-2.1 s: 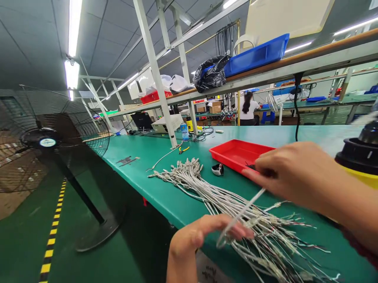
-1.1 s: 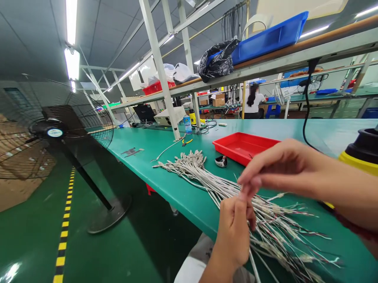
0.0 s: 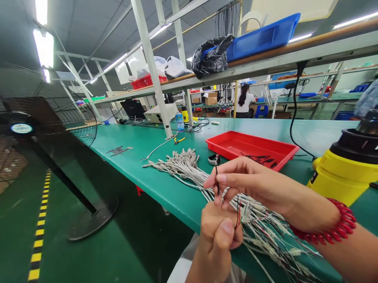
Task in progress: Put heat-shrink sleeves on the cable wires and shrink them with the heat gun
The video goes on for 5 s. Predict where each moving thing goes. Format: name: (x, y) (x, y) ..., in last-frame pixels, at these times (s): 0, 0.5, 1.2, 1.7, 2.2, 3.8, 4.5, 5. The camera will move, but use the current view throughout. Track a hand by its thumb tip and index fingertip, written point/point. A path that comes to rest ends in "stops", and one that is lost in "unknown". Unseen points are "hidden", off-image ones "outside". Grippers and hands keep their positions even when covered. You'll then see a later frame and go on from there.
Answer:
grey cable with connector and coloured wires: (238, 220) (241, 225) (238, 220) (236, 220) (245, 229) stops
left hand: (229, 216)/(229, 252) (229, 221)/(233, 258) (230, 215)/(235, 261) (226, 216)/(232, 253) (232, 227)/(236, 262) (234, 227)/(231, 257) stops
right hand: (214, 178)/(206, 188) (217, 169)/(211, 182) (216, 172)/(210, 185) (217, 173)/(210, 184) (213, 180)/(207, 177) (216, 183)/(212, 191) (216, 181)/(212, 192) (216, 182)/(214, 194)

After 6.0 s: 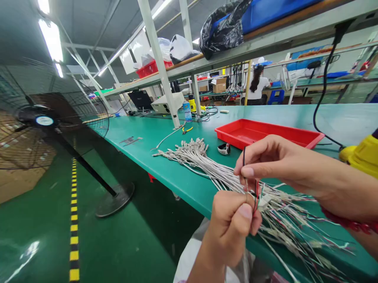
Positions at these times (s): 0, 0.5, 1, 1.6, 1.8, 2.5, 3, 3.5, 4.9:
grey cable with connector and coloured wires: (255, 208) (235, 240) (262, 229) (236, 250) (240, 253) (240, 265) (241, 247) (241, 258) (225, 249)
black heat-shrink sleeve: (244, 161) (241, 168) (237, 173) (233, 174) (231, 174) hidden hidden (272, 139) (226, 172)
left hand: (253, 205)/(249, 235) (241, 206)/(238, 237) (255, 223)/(242, 256) (240, 212)/(235, 263) (236, 201)/(237, 256) (247, 222)/(233, 257) (269, 210)/(261, 216) (246, 230)/(238, 242) (230, 195)/(230, 213)
right hand: (241, 176)/(240, 179) (236, 183)/(243, 190) (234, 193)/(236, 199) (231, 187)/(235, 197) (227, 188)/(234, 195) (246, 223)/(246, 222) (264, 206)/(272, 214) (269, 157)/(271, 162) (220, 171)/(219, 191)

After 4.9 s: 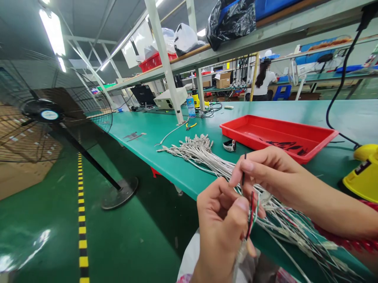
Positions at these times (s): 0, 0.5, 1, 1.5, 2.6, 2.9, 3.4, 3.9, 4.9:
grey cable with connector and coloured wires: (242, 250) (242, 250) (241, 239) (269, 256) (230, 236) (222, 233) (227, 234) (223, 234) (219, 231)
black heat-shrink sleeve: (244, 169) (244, 171) (251, 168) (254, 171) (242, 156) (234, 154) (240, 160) (237, 158) (231, 164)
left hand: (247, 193)/(244, 211) (249, 192)/(250, 208) (249, 186)/(253, 193) (244, 272)/(251, 215) (230, 175)/(250, 195) (226, 175)/(243, 193) (232, 180)/(252, 202) (225, 177)/(246, 200) (224, 176)/(243, 203)
right hand: (238, 167)/(236, 189) (237, 168)/(251, 199) (243, 173)/(250, 199) (247, 175)/(241, 193) (232, 154)/(246, 188) (233, 172)/(226, 171) (233, 186)/(239, 184) (234, 169)/(240, 171) (229, 176)/(227, 170)

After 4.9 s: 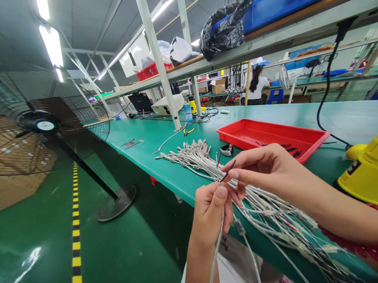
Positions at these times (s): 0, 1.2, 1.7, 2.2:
black heat-shrink sleeve: (228, 171) (239, 180) (239, 174) (231, 168)
left hand: (221, 183)/(242, 209) (229, 190)/(252, 223) (229, 185)/(231, 222) (217, 185)/(227, 226)
right hand: (226, 183)/(224, 177) (233, 173)/(221, 169) (226, 174)/(209, 169) (217, 189)/(194, 193)

